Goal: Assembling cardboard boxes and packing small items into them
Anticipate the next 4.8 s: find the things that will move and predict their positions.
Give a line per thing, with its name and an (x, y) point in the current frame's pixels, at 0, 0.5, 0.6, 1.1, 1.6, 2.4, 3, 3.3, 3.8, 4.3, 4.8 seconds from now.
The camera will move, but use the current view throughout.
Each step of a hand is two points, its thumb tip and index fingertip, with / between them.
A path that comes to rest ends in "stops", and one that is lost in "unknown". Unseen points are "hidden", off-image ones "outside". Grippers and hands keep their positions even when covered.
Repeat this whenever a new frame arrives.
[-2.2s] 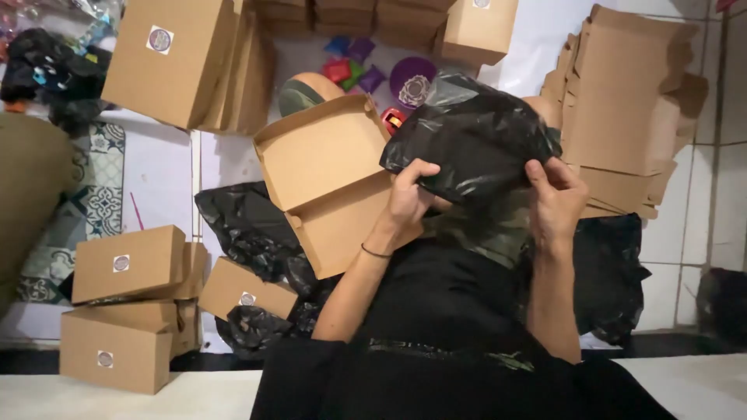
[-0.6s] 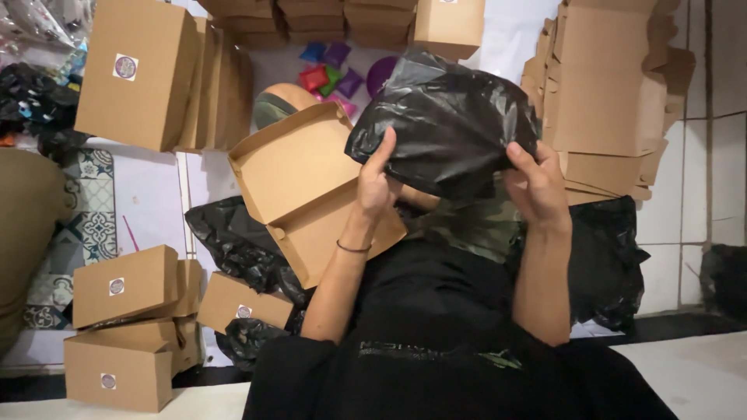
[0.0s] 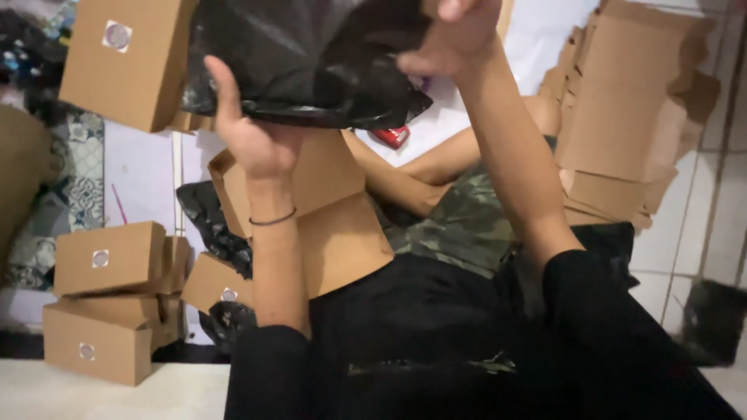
black plastic bag: (306, 58) (268, 48) (273, 47) (221, 38) (201, 42) (208, 42) (301, 6) (394, 1) (445, 16) (446, 7) (441, 14)
small blue and black packets: hidden (323, 116) (323, 116) (323, 116) (323, 116) (321, 112) (488, 47) (591, 64) (623, 70) (627, 81) (550, 102)
left hand: (210, 70)/(243, 34) (182, 74)/(207, 62) (189, 70)/(207, 43) (134, 85)/(148, 41) (127, 85)/(139, 45) (126, 88)/(140, 50) (202, 31)/(235, 5) (288, 4)/outside outside outside outside
right hand: (459, 9)/outside (351, 60)/(342, 49) (351, 67)/(352, 64) (369, 60)/(360, 44) (356, 135)/(359, 110) (349, 124)/(353, 116) (511, 44)/(460, 15) (542, 61)/(505, 38) (569, 61)/(532, 29) (554, 71)/(533, 27) (527, 85)/(507, 59)

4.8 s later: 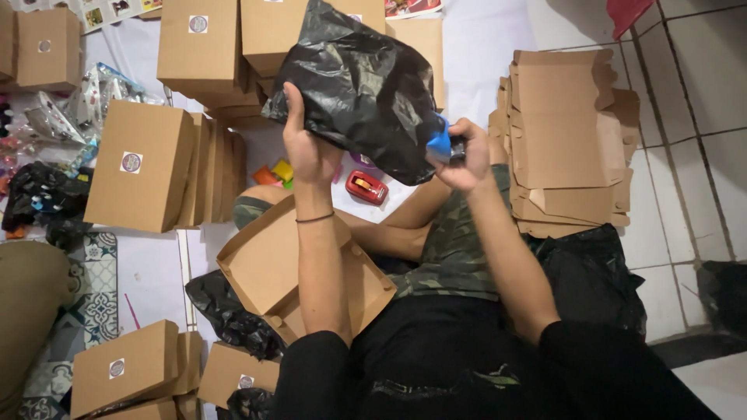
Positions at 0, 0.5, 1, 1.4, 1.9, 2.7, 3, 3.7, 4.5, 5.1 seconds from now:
black plastic bag: (360, 93) (405, 113) (461, 109) (465, 117) (576, 107) (541, 152) (530, 166) (447, 177) (429, 127) (444, 120)
small blue and black packets: (444, 144) hidden hidden hidden (541, 104) (522, 165) hidden hidden hidden hidden
left hand: (283, 84)/(316, 65) (325, 88)/(365, 82) (403, 108)/(418, 92) (380, 86)/(409, 83) (507, 133)/(518, 138) (514, 139)/(527, 139) (493, 141)/(510, 140) (409, 148)/(432, 141) (380, 147)/(406, 129) (441, 133)/(413, 129)
right hand: (452, 129)/(430, 113) (445, 152)/(431, 152) (464, 109)/(446, 110) (502, 104)/(483, 113) (578, 101)/(527, 78) (530, 185)/(534, 151) (501, 169)/(507, 145) (453, 169)/(421, 153) (497, 150)/(519, 105) (442, 165)/(457, 138)

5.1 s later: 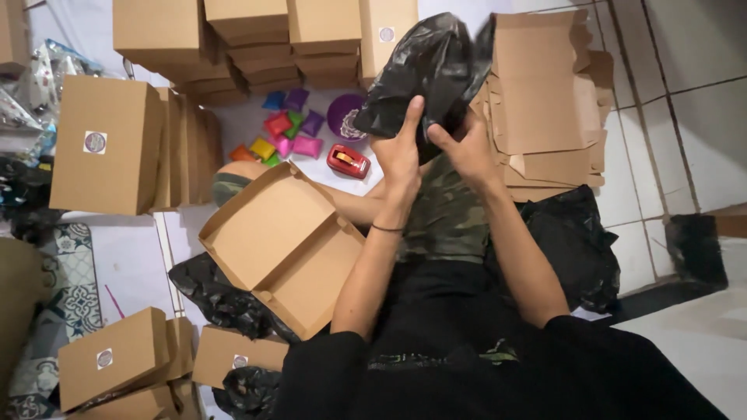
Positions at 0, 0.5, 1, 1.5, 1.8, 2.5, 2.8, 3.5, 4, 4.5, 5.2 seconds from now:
black plastic bag: (426, 82) (418, 79) (426, 90) (417, 99) (425, 103) (432, 93) (432, 93) (468, 100) (455, 109) (463, 109) (433, 131)
left hand: (424, 94)/(395, 93) (413, 93)/(392, 86) (418, 95)/(399, 86) (398, 96)/(384, 100) (406, 94)/(391, 94) (373, 96)/(396, 91) (368, 93)/(375, 83) (448, 164)/(435, 111) (460, 166)/(448, 130) (448, 180)/(442, 164) (440, 156)/(429, 142)
right hand: (426, 130)/(440, 102) (416, 139)/(442, 106) (459, 90)/(460, 104) (450, 101)/(446, 110) (434, 112)/(442, 96) (427, 130)/(443, 98) (426, 135)/(442, 103) (435, 133)/(447, 118) (520, 86)/(458, 88) (461, 84)/(467, 78) (428, 110)/(436, 101)

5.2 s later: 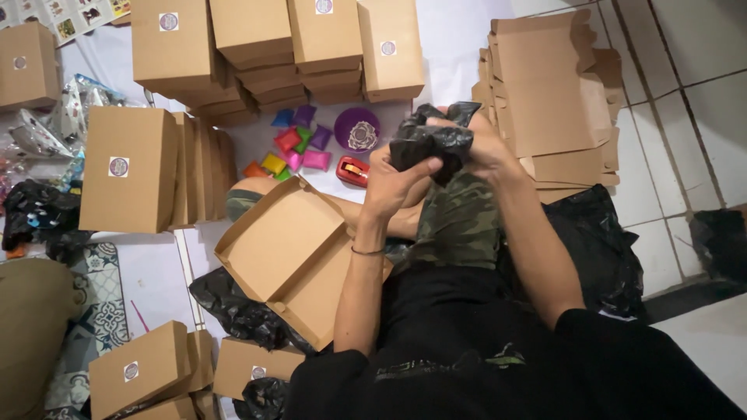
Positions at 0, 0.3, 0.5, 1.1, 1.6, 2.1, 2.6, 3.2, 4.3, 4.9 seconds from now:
black plastic bag: (432, 140) (424, 126) (429, 135) (437, 134) (435, 130) (434, 131) (431, 146) (423, 143) (354, 168) (299, 289)
cardboard box with hinged lid: (303, 262) (303, 262) (303, 262) (303, 262) (303, 262) (303, 262) (303, 262) (303, 262) (303, 262) (289, 248)
left hand: (439, 165)/(428, 151) (435, 158)/(422, 142) (448, 158)/(424, 126) (437, 154)/(414, 124) (429, 150)/(395, 112) (434, 157)/(399, 130) (426, 154)/(413, 145) (412, 148)/(389, 105) (359, 180)/(335, 168) (247, 269)/(231, 287)
right hand: (426, 121)/(435, 111) (477, 114)/(499, 59) (425, 190)/(418, 107) (434, 157)/(438, 124) (435, 150)/(437, 115) (435, 149)/(433, 115) (429, 148)/(430, 116) (422, 165)/(416, 145) (338, 180)/(350, 163) (301, 297)/(306, 277)

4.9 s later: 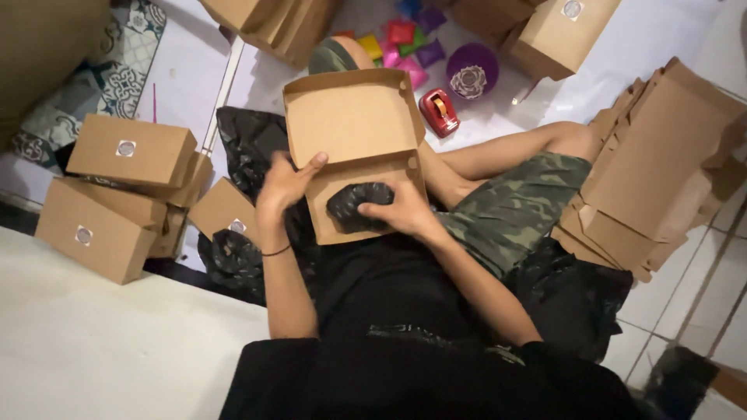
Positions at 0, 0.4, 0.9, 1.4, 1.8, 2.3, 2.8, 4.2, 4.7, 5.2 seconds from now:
black plastic bag: (358, 204) (352, 200) (350, 187) (361, 167) (364, 171) (372, 168) (373, 172) (439, 131) (600, 141) (644, 170)
cardboard box with hinged lid: (356, 157) (359, 157) (353, 144) (360, 114) (359, 121) (364, 122) (374, 127) (453, 65) (629, 61) (678, 91)
square logo sticker: hidden hidden hidden hidden hidden hidden hidden outside (718, 144) (703, 183)
left hand: (324, 155)/(291, 161) (323, 148)/(313, 155) (311, 142)/(307, 146) (315, 132)/(302, 113) (316, 168)/(324, 139) (333, 174)/(326, 138) (336, 176)/(329, 135) (389, 115)/(403, 85) (560, 113)/(574, 42) (610, 134)/(618, 59)
right hand: (358, 213)/(369, 197) (353, 207)/(363, 187) (365, 190)/(384, 158) (407, 150)/(419, 128) (419, 170)/(426, 133) (479, 80)/(479, 76) (481, 82)/(478, 85) outside (725, 147)/(735, 127) (707, 180)/(717, 170)

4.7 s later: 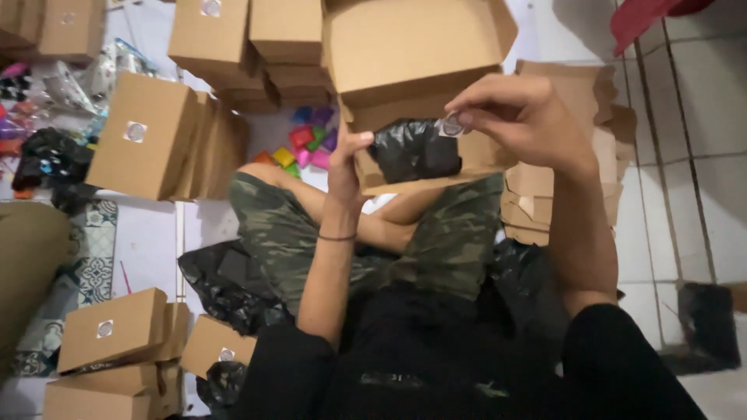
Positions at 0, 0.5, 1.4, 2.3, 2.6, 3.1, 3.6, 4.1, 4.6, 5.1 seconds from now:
black plastic bag: (414, 149) (454, 157) (401, 155) (367, 148) (356, 150) (356, 168) (355, 166) (338, 149) (349, 99) hidden
cardboard box with hinged lid: (420, 84) (469, 89) (402, 80) (383, 85) (371, 88) (376, 111) (374, 123) (350, 120) (362, 73) (332, 89)
square logo sticker: (451, 125) (472, 152) (409, 150) (374, 143) (362, 146) (362, 167) (361, 160) (341, 136) (357, 87) hidden
left hand: (366, 144)/(358, 92) (408, 144)/(391, 91) (342, 141)/(345, 89) (320, 119)/(323, 67) (310, 126)/(313, 79) (313, 141)/(317, 92) (303, 145)/(316, 130) (253, 105)/(269, 91) (246, 91)/(278, 67) (257, 100)/(270, 75)
right hand: (458, 124)/(450, 110) (475, 149)/(471, 141) (506, 110)/(505, 99) (483, 77)/(460, 78) (462, 74)/(444, 72) (464, 69)/(444, 68) (426, 119)/(432, 80) (421, 140)/(419, 89) (418, 94)/(431, 69) (399, 113)/(410, 79)

